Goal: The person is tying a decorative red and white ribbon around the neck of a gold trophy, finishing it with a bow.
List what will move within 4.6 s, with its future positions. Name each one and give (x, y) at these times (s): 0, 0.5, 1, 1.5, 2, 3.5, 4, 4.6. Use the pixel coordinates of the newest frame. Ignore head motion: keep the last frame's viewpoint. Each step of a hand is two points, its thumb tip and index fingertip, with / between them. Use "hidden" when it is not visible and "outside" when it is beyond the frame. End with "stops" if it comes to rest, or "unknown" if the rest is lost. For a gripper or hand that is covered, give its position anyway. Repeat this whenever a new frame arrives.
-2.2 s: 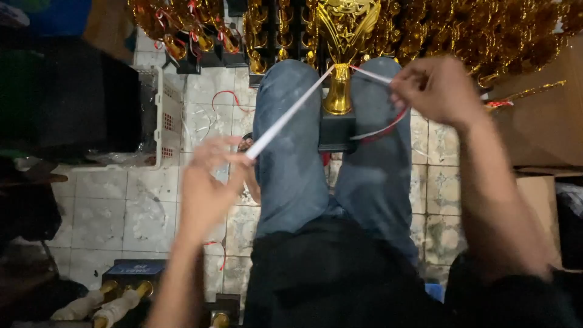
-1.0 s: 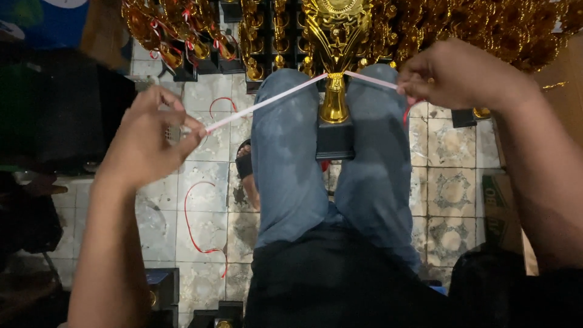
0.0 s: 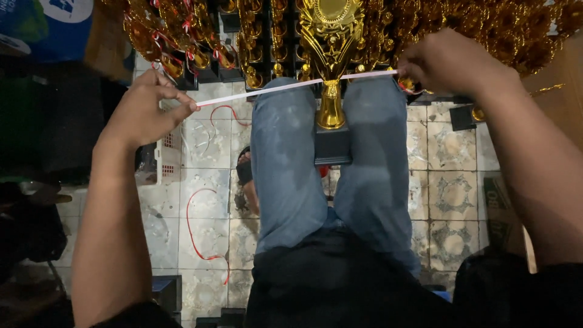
red and white ribbon: (305, 84) (313, 99) (334, 148) (337, 148) (333, 151) (335, 137) (334, 133) (333, 139)
left hand: (192, 105)/(194, 103) (241, 196)/(245, 186) (344, 216)/(349, 214) (352, 214)/(353, 216) (339, 215)/(341, 220) (348, 201)/(349, 199) stops
right hand: (406, 67)/(400, 70) (387, 130)/(383, 130) (342, 179)/(342, 174) (346, 179)/(350, 179) (346, 178)/(347, 176) (337, 150)/(345, 144) (333, 141)/(339, 142) (332, 138)/(329, 146)

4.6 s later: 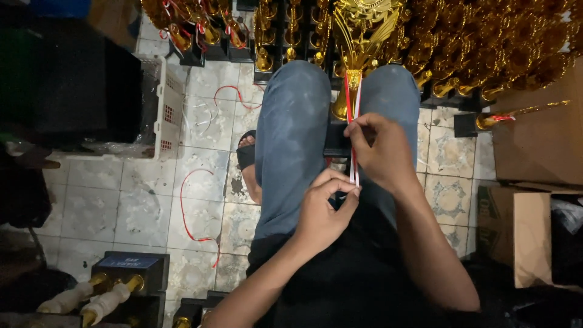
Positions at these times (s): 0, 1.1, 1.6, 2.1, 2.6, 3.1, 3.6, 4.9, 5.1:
red and white ribbon: (353, 128) (346, 128) (346, 131) (346, 126) (348, 136) (349, 124) (342, 121) (331, 67) (331, 74)
left hand: (360, 190)/(361, 190) (342, 193)/(348, 189) (344, 194)/(351, 195) (341, 198)/(348, 197) (346, 210)/(352, 210) (326, 163)/(320, 159) (344, 102)/(341, 104) (293, 77)/(298, 88) (301, 94)/(300, 103)
right hand: (350, 127)/(346, 135) (343, 128)/(346, 132) (341, 131)/(345, 134) (341, 129)/(345, 136) (342, 138)/(345, 143) (349, 134)/(350, 145) (350, 132)/(351, 144) (423, 92)/(413, 95) (406, 107)/(399, 105)

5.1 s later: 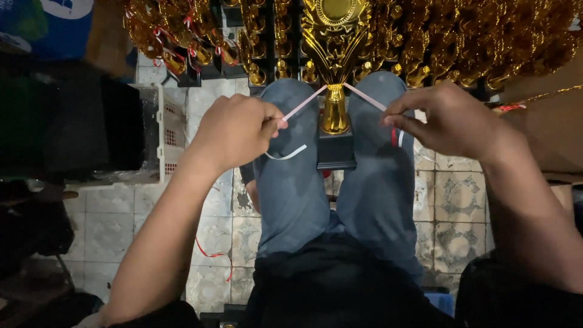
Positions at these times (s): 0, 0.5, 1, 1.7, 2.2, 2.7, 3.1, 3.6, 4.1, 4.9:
red and white ribbon: (308, 100) (305, 103) (340, 140) (341, 142) (335, 145) (337, 127) (334, 130) (333, 137) (308, 105) (317, 87)
left hand: (279, 123)/(281, 130) (267, 127)/(276, 135) (339, 160)/(346, 160) (347, 156)/(354, 156) (337, 154)/(350, 159) (338, 161)/(345, 165) (339, 164)/(347, 164) (331, 178)/(341, 173) (246, 138)/(259, 138) (232, 96)/(245, 102)
right hand: (388, 127)/(381, 124) (389, 129)/(379, 100) (343, 153)/(340, 148) (350, 165)/(350, 160) (372, 159)/(364, 143) (334, 134)/(343, 135) (336, 141)/(335, 144) (337, 144)/(336, 147) (386, 126)/(386, 122) (413, 89)/(407, 84)

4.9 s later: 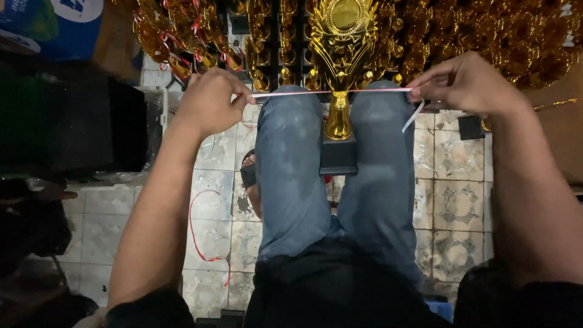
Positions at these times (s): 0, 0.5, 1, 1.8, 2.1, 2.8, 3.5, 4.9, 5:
red and white ribbon: (323, 92) (325, 91) (326, 91) (323, 97) (328, 143) (345, 158) (340, 161) (342, 151) (340, 137)
left hand: (241, 99)/(252, 106) (253, 99)/(261, 110) (250, 98)/(259, 108) (268, 125)/(273, 135) (320, 172)/(334, 176) (349, 173)/(357, 173) (340, 173)/(349, 171) (346, 174)/(352, 171) (345, 175)/(353, 174)
right hand: (417, 96)/(411, 92) (419, 76)/(412, 84) (426, 82)/(422, 88) (438, 123)/(433, 123) (376, 170)/(374, 168) (355, 177)/(352, 171) (388, 184)/(382, 174) (351, 147)/(355, 144) (334, 148)/(346, 144)

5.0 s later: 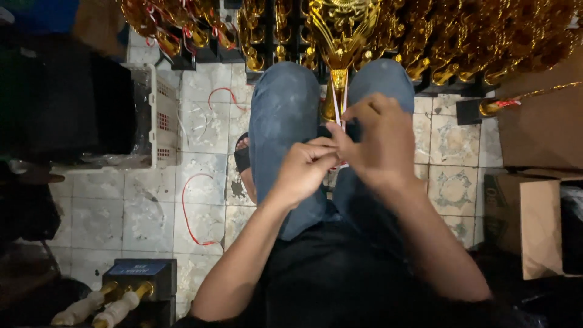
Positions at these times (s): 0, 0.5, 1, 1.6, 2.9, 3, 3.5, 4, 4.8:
red and white ribbon: (339, 117) (336, 106) (338, 100) (338, 97) (346, 113) (347, 115) (346, 113) (337, 114) (337, 107)
left hand: (343, 156)/(351, 155) (345, 153)/(355, 151) (332, 102)/(332, 92) (335, 99)/(342, 99) (346, 104)/(344, 103) (347, 105)/(347, 103) (348, 105)/(345, 104) (337, 100)/(336, 97) (337, 105)/(338, 102)
right hand: (332, 128)/(345, 123) (337, 114)/(337, 116) (341, 108)/(339, 118) (342, 109)/(345, 116) (381, 150)/(381, 152) (377, 149)/(377, 154) (381, 153)/(379, 155) (347, 123)/(351, 127) (344, 90)/(356, 98)

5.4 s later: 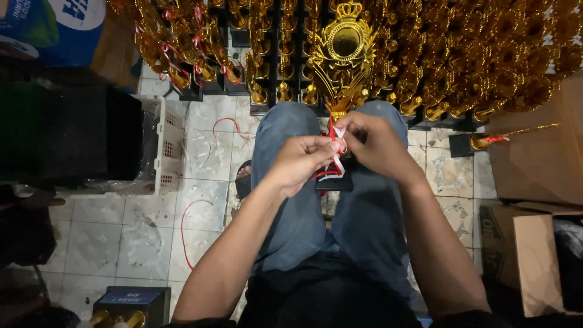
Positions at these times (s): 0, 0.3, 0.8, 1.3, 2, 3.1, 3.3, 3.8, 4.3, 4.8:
right hand: (343, 137)/(329, 129) (348, 128)/(335, 131) (332, 131)/(349, 152) (338, 132)/(348, 150) (334, 131)/(345, 147) (332, 132)/(342, 141) (337, 127)/(334, 136) (413, 131)/(401, 138) (403, 132)/(386, 133) (341, 157)/(334, 157)

